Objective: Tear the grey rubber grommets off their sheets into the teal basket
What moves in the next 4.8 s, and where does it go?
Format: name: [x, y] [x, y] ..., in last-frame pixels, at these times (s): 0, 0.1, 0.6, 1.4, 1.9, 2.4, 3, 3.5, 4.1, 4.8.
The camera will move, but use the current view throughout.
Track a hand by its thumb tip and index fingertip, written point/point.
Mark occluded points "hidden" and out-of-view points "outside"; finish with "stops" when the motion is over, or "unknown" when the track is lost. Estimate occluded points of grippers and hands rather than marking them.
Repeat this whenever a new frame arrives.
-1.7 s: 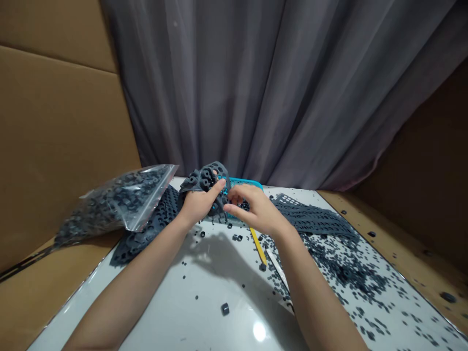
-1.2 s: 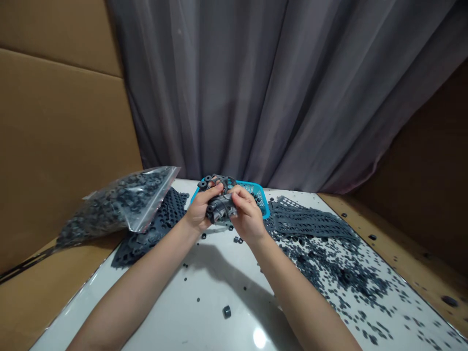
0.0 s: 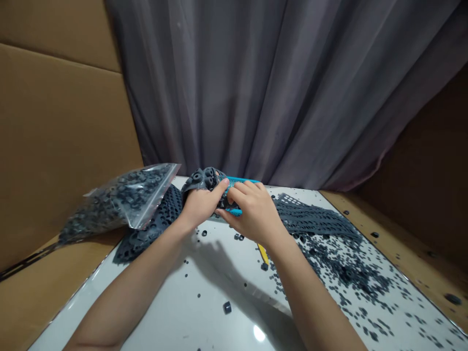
grey rubber grommet sheet: [208, 185] [209, 185] [211, 192] [218, 193] [219, 187] [213, 185] [217, 186] [255, 197] [236, 240] [228, 238]
left hand: [228, 180]/[226, 189] [230, 182]/[229, 190] [225, 201]/[227, 194] [231, 190]/[230, 187] [227, 180]/[222, 177] [223, 178]/[220, 178] [223, 185]/[224, 189] [211, 213]/[218, 202] [242, 188]/[239, 193] [238, 185]/[236, 194]
right hand: [218, 210]/[228, 206] [219, 211]/[228, 209] [232, 205]/[233, 199] [234, 194]/[240, 205] [265, 176]/[260, 185] [259, 184]/[256, 186] [251, 184]/[248, 180] [279, 176]/[268, 176] [267, 178]/[267, 179] [239, 191]/[245, 201]

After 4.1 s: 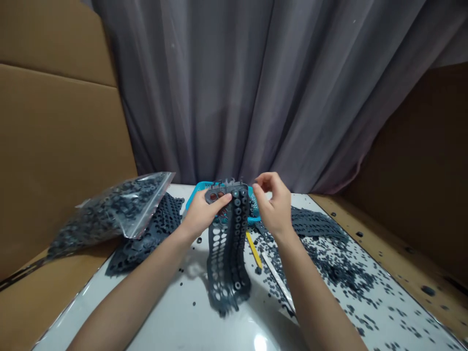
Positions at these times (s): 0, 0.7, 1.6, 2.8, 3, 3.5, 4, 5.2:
grey rubber grommet sheet: [228, 244] [221, 243] hidden [217, 238] [217, 239] [219, 243] [221, 241] [216, 235]
right hand: [256, 185]/[255, 186] [231, 197]/[237, 207] [254, 182]/[246, 199] [260, 202]/[265, 204] [241, 198]/[244, 197] [233, 204]/[244, 213] [232, 198]/[235, 204] [254, 189]/[247, 208]

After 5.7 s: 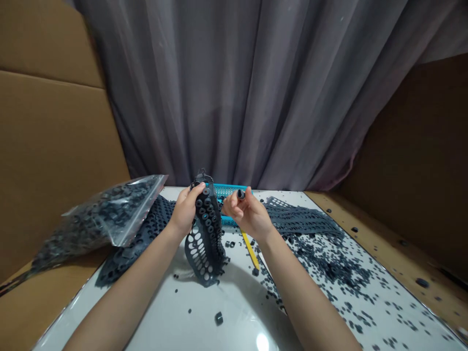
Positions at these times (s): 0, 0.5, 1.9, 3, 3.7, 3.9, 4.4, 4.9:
grey rubber grommet sheet: [205, 234] [206, 232] [195, 254] hidden [223, 263] [218, 274] [219, 276] [214, 274]
left hand: [206, 183]/[204, 192] [211, 185]/[211, 195] [206, 195]/[198, 208] unknown
right hand: [247, 183]/[234, 206] [265, 211]/[270, 214] [233, 195]/[238, 207] [246, 185]/[232, 201] [234, 255]/[232, 249] [222, 277]/[222, 266] [225, 287]/[229, 291] [224, 264]/[228, 277]

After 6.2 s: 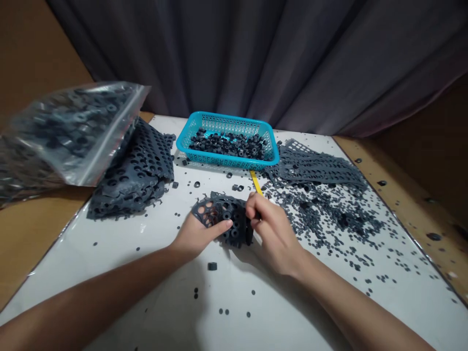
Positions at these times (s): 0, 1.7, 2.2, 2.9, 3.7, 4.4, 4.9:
grey rubber grommet sheet: [227, 218] [211, 218] [217, 222] [226, 221] [222, 222] [203, 235] [204, 232]
left hand: [232, 219]/[230, 209] [203, 209]/[208, 203] [217, 214]/[215, 205] [215, 217]/[222, 206] [228, 223]/[228, 224] [212, 213]/[218, 223] [203, 207]/[211, 218]
right hand: [258, 216]/[261, 215] [249, 194]/[248, 213] [248, 192]/[245, 206] [281, 136]/[273, 143] [227, 227]/[244, 231] [224, 213]/[226, 221] [252, 190]/[248, 220]

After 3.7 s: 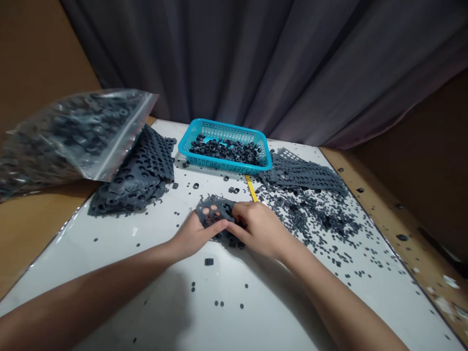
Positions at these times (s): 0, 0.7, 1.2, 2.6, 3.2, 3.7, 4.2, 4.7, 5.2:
grey rubber grommet sheet: [220, 219] [204, 230] [203, 229] [210, 226] [209, 216] [215, 279] [206, 272] [204, 268] [204, 275]
left hand: [226, 220]/[226, 221] [212, 211]/[217, 220] [203, 206]/[210, 216] [204, 203]/[211, 210] [204, 192]/[215, 197] [233, 223]/[235, 215] [224, 215]/[221, 207] [214, 199]/[200, 188] [226, 219]/[223, 223]
right hand: [225, 224]/[240, 228] [223, 210]/[225, 218] [248, 189]/[244, 217] [270, 128]/[266, 148] [249, 208]/[235, 215] [276, 209]/[267, 197] [220, 227]/[234, 224] [224, 203]/[239, 212] [233, 209]/[237, 212]

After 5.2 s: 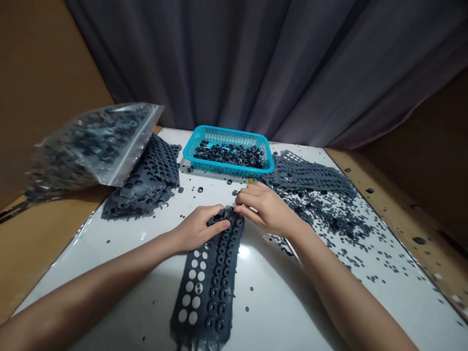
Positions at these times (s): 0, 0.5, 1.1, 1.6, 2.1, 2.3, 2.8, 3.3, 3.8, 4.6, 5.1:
grey rubber grommet sheet: [208, 275] [207, 277] [206, 271] [206, 264] [206, 261] [206, 263] [207, 261] [205, 263] [204, 264] [208, 260] [208, 259]
left hand: [229, 220]/[227, 225] [227, 220]/[227, 232] [217, 204]/[218, 214] [217, 207]/[213, 218] [220, 213]/[211, 213] [218, 210]/[209, 213] [222, 212]/[213, 210] [220, 213]/[217, 211] [223, 209]/[218, 213] [218, 204]/[214, 200] [217, 205]/[215, 203]
right hand: [235, 210]/[240, 214] [224, 216]/[235, 228] [228, 201]/[233, 212] [244, 187]/[239, 206] [249, 187]/[240, 205] [253, 181]/[244, 202] [242, 186]/[239, 199] [225, 219]/[233, 220] [224, 212]/[236, 223] [240, 193]/[238, 204] [241, 189]/[236, 200]

